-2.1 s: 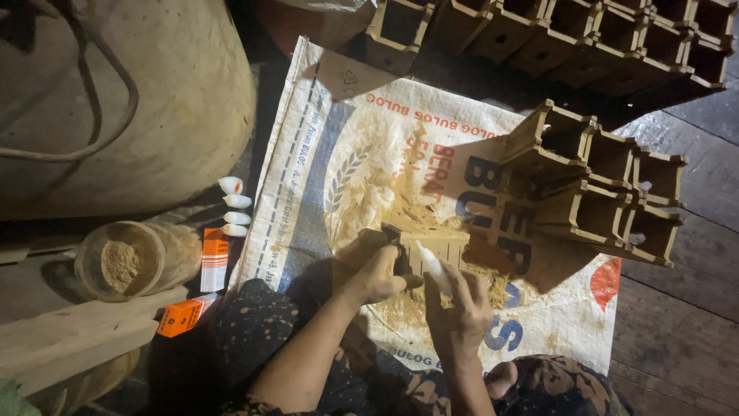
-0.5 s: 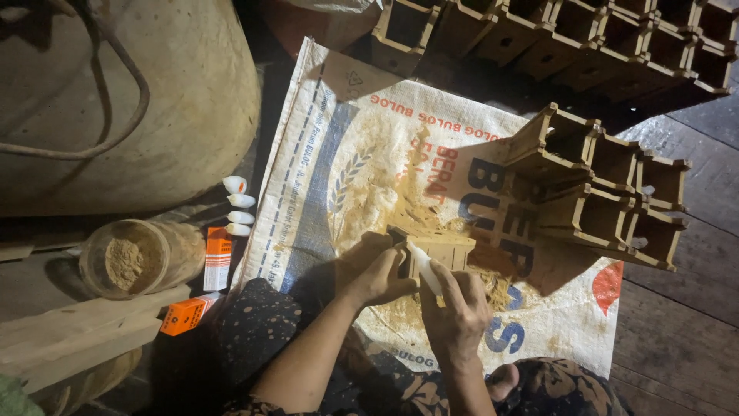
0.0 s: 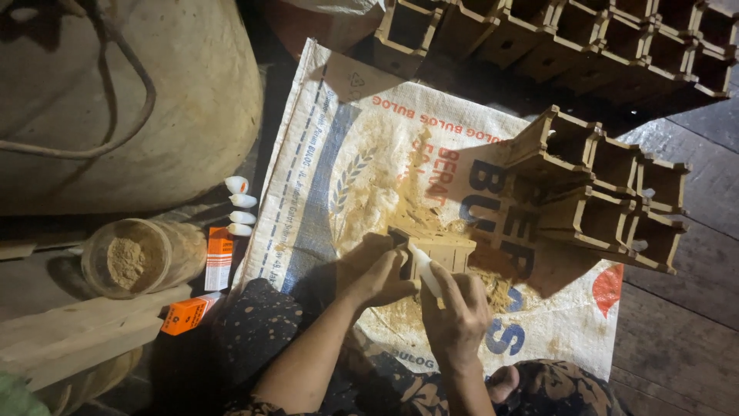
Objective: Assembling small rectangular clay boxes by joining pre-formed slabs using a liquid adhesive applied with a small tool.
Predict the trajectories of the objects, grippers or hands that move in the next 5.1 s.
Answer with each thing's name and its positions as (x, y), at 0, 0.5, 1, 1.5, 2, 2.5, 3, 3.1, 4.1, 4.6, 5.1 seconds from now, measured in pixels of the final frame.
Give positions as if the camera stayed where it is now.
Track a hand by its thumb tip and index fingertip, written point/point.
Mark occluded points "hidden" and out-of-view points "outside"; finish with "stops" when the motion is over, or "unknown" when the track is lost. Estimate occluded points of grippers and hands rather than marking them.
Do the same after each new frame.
small white glue bottle: (426, 269) (438, 263) (431, 261) (437, 260) (448, 260) (455, 261) (461, 261) (463, 262) (477, 264) (482, 265) (488, 266)
left hand: (422, 280)/(411, 252) (431, 289)/(396, 275) (422, 283)/(415, 274) (428, 283)/(409, 256) (430, 285)/(420, 268) (431, 288)/(418, 269) (428, 287)/(421, 269) (433, 287)/(416, 276) (420, 284)/(423, 268) (421, 284)/(419, 271) (424, 285)/(418, 272)
right hand: (428, 278)/(435, 264) (438, 266)/(444, 251) (431, 265)/(439, 247) (439, 263)/(444, 248) (450, 264)/(456, 249) (455, 265)/(463, 251) (461, 266)/(467, 251) (466, 266)/(470, 251) (477, 264)/(483, 253) (478, 263)/(487, 254) (484, 262)/(494, 255)

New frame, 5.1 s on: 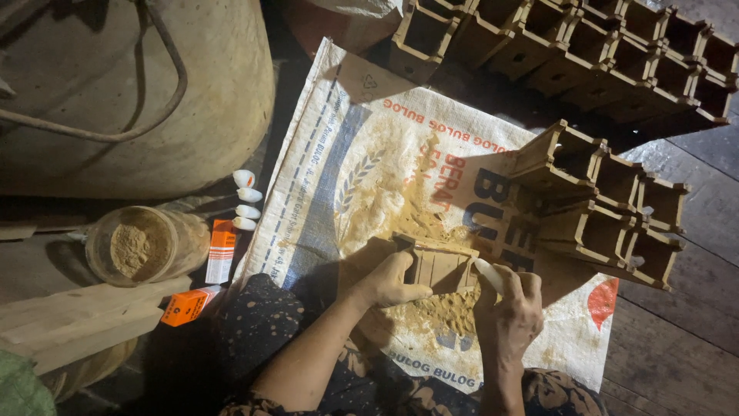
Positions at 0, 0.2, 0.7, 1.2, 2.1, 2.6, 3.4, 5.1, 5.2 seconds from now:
small tan grooved rectangular box: (436, 265) (436, 265) (437, 265) (437, 265) (432, 249) (428, 243) (408, 232) (426, 259) (429, 262)
small white glue bottle: (491, 276) (492, 276) (497, 276) (490, 278) (489, 297) (523, 301) (547, 325) stops
left hand: (426, 292)/(420, 280) (426, 293)/(421, 278) (425, 293)/(425, 278) (426, 294)/(420, 279) (420, 272)/(407, 262) (419, 266)/(400, 255) (383, 230)/(386, 248) (364, 218)/(408, 213) (367, 217)/(395, 203)
right hand: (486, 273)/(495, 266) (486, 272)/(495, 265) (491, 272)/(504, 270) (485, 276)/(496, 269) (481, 302)/(492, 293) (518, 304)/(527, 302) (461, 296)/(483, 284) (439, 293)/(468, 266) (441, 293)/(460, 275)

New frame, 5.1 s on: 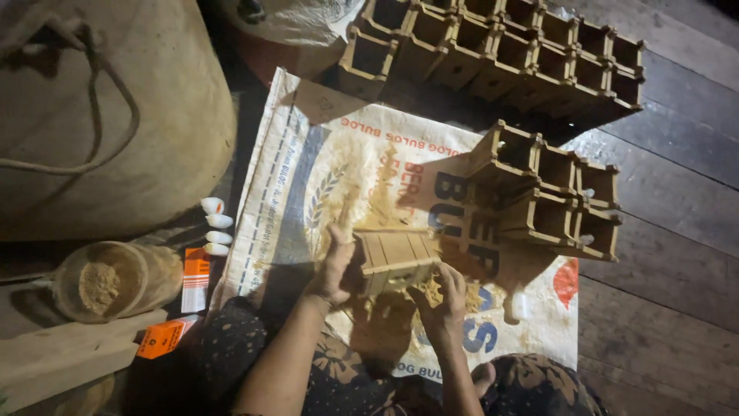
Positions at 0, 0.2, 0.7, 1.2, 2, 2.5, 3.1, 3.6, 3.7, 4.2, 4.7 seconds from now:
small tan grooved rectangular box: (396, 259) (400, 262) (401, 264) (390, 258) (385, 260) (377, 251) (384, 262) (389, 263) (391, 264) (392, 265) (389, 258)
left hand: (330, 226)/(374, 218) (332, 225)/(362, 210) (357, 251)/(366, 245) (362, 248)/(372, 255) (372, 232)/(370, 261) (348, 226)/(351, 262) (363, 234)/(361, 248) (361, 228)/(359, 260) (370, 230)/(363, 259) (370, 242)/(364, 246) (357, 239)/(366, 245)
right hand: (414, 291)/(437, 260) (417, 290)/(431, 271) (423, 287)/(428, 275) (439, 276)/(438, 265) (438, 292)/(439, 288) (421, 290)/(419, 274) (410, 291)/(414, 286) (413, 288)/(423, 278) (412, 287)/(422, 280) (400, 292)/(422, 278) (395, 298)/(402, 274)

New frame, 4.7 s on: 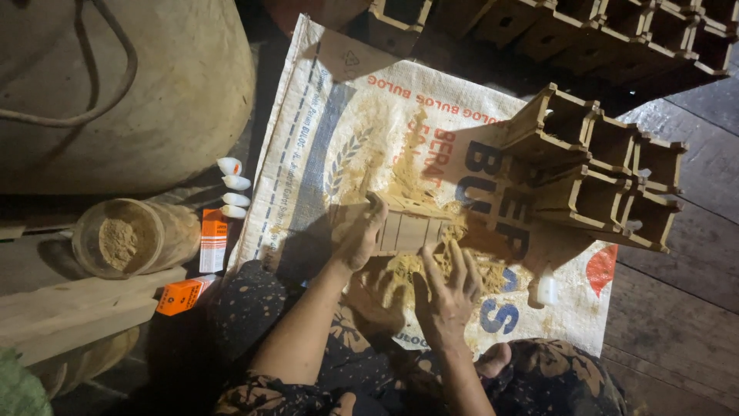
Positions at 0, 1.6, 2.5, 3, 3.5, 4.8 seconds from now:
left hand: (380, 208)/(388, 214) (392, 211)/(380, 240) (382, 209)/(393, 215) (388, 209)/(379, 243) (383, 210)/(395, 235) (384, 211)/(383, 246)
right hand: (416, 271)/(425, 247) (411, 267)/(421, 249) (447, 279)/(438, 271) (425, 255)/(431, 258) (401, 271)/(414, 251) (426, 261)/(432, 273)

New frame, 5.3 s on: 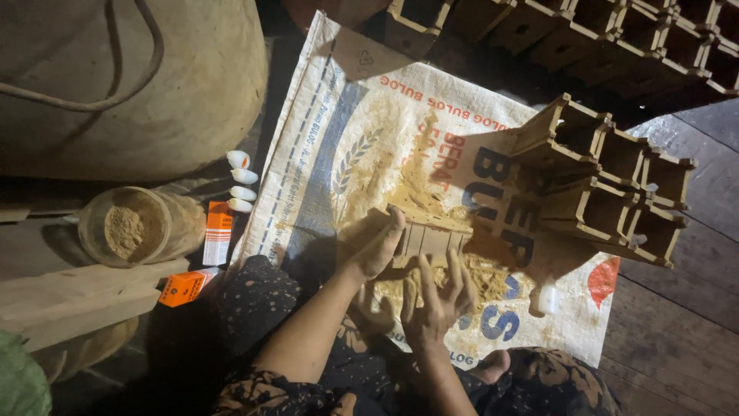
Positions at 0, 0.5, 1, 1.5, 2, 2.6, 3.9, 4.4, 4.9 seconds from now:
left hand: (396, 216)/(392, 245) (409, 219)/(396, 248) (395, 211)/(392, 236) (407, 214)/(397, 248) (398, 218)/(413, 211) (412, 221)/(407, 261) (365, 202)/(359, 230) (383, 209)/(372, 232) (366, 205)/(363, 221)
right hand: (407, 273)/(419, 257) (390, 280)/(401, 261) (442, 285)/(443, 273) (434, 270)/(435, 272) (402, 270)/(413, 270) (402, 265)/(417, 258) (454, 273)/(471, 254) (404, 279)/(418, 257) (402, 287)/(413, 261)

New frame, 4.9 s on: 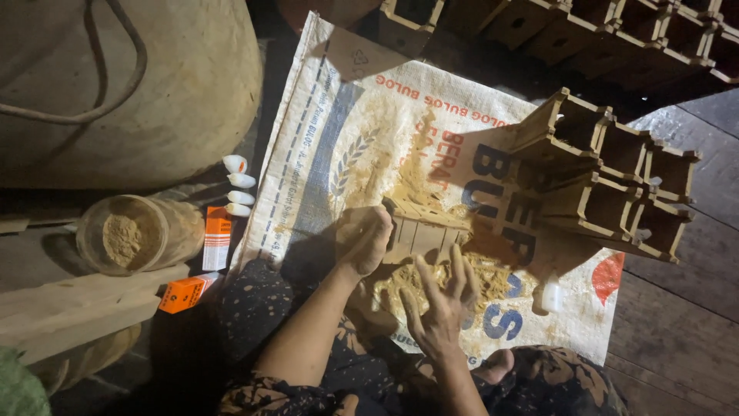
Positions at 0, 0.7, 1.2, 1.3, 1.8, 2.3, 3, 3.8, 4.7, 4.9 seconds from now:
small tan grooved rectangular box: (423, 232) (420, 233) (424, 245) (424, 245) (426, 246) (407, 225) (418, 237) (420, 243) (422, 237) (422, 236)
left hand: (365, 204)/(362, 221) (386, 217)/(394, 220) (390, 220)/(389, 237) (393, 219)/(398, 232) (395, 220)/(384, 242) (370, 196)/(384, 220) (390, 198)/(389, 201) (391, 207)/(398, 219) (396, 207)/(399, 227) (394, 211)/(399, 218)
right hand: (402, 287)/(412, 260) (440, 288)/(442, 285) (445, 284)/(452, 280) (449, 284)/(457, 280) (436, 281)/(454, 263) (463, 275)/(469, 268) (452, 274)/(454, 272) (449, 274)/(462, 265) (452, 284)/(452, 277) (460, 277)/(459, 275)

